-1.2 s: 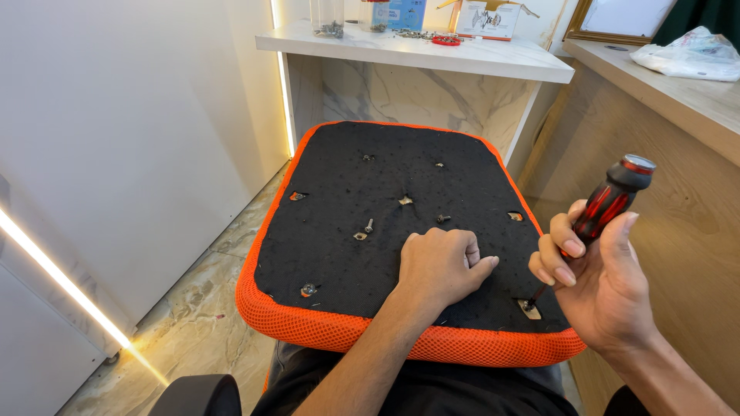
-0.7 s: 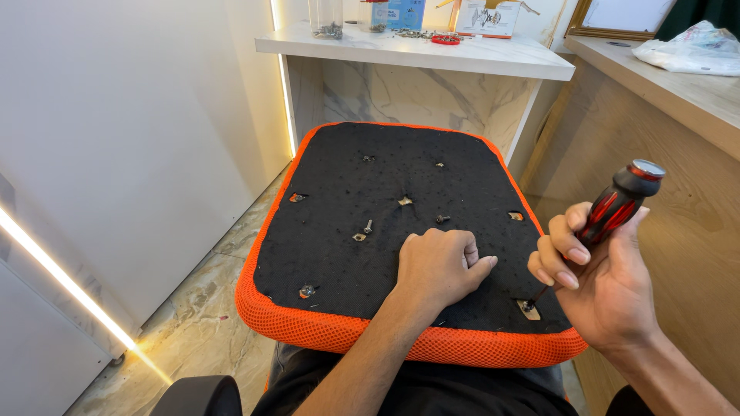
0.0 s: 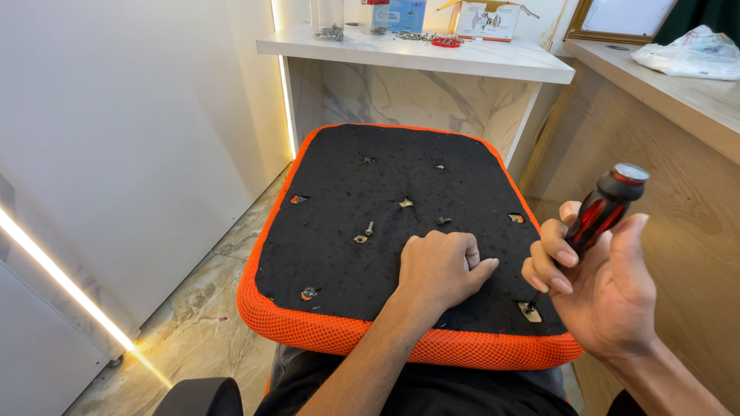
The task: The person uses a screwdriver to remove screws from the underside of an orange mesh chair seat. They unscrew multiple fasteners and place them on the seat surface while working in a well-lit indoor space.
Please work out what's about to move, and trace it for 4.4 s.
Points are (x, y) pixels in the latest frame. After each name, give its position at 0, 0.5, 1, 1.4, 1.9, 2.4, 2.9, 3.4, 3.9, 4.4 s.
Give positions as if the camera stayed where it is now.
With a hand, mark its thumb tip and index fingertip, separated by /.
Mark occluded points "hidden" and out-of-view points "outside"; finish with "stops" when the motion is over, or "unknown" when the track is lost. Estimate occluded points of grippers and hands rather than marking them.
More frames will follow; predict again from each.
red and black screwdriver: (590, 225) (594, 220) (594, 219) (591, 219) (569, 219) (591, 217) (597, 218) (596, 224) (603, 226) (582, 216)
left hand: (494, 267)/(469, 274) (494, 267)/(469, 273) (494, 267)/(468, 273) (495, 267)/(471, 274) (496, 267)/(471, 272) (519, 295)/(512, 267) (561, 291)/(549, 284) (563, 291)/(560, 280) (529, 281)/(534, 267) (507, 316)/(516, 299)
right hand: (643, 219)/(569, 229) (631, 199)/(574, 243) (653, 222)/(574, 221) (625, 215)/(571, 218) (604, 197)/(544, 224) (643, 202)/(572, 209) (655, 204)/(577, 205) (650, 210)/(571, 218) (647, 203)/(587, 246) (614, 221)/(559, 218)

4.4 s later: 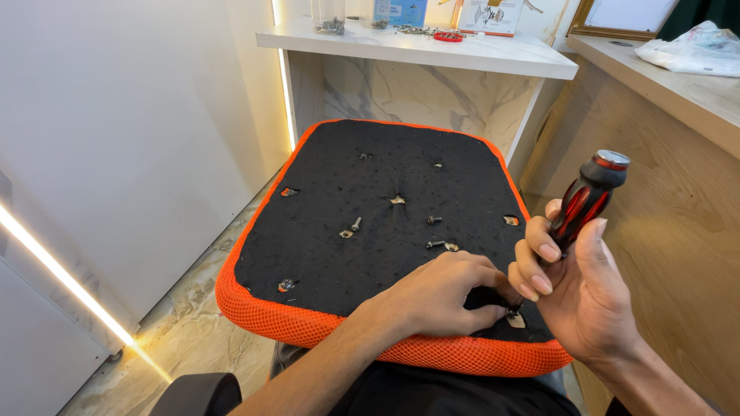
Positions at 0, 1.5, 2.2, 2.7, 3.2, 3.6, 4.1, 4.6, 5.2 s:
red and black screwdriver: (575, 214) (590, 219) (587, 220) (571, 209) (571, 217) (584, 217) (584, 220) (594, 218) (592, 221)
left hand: (497, 316)/(507, 298) (489, 303)/(486, 267) (491, 304)/(487, 267) (494, 304)/(488, 267) stops
right hand: (608, 219)/(551, 216) (628, 207)/(566, 218) (637, 211)/(565, 221) (611, 190)/(552, 226) (616, 209)/(552, 218) (626, 198)/(560, 221) (632, 206)/(562, 218) (623, 192)/(578, 239) (614, 195)/(568, 233)

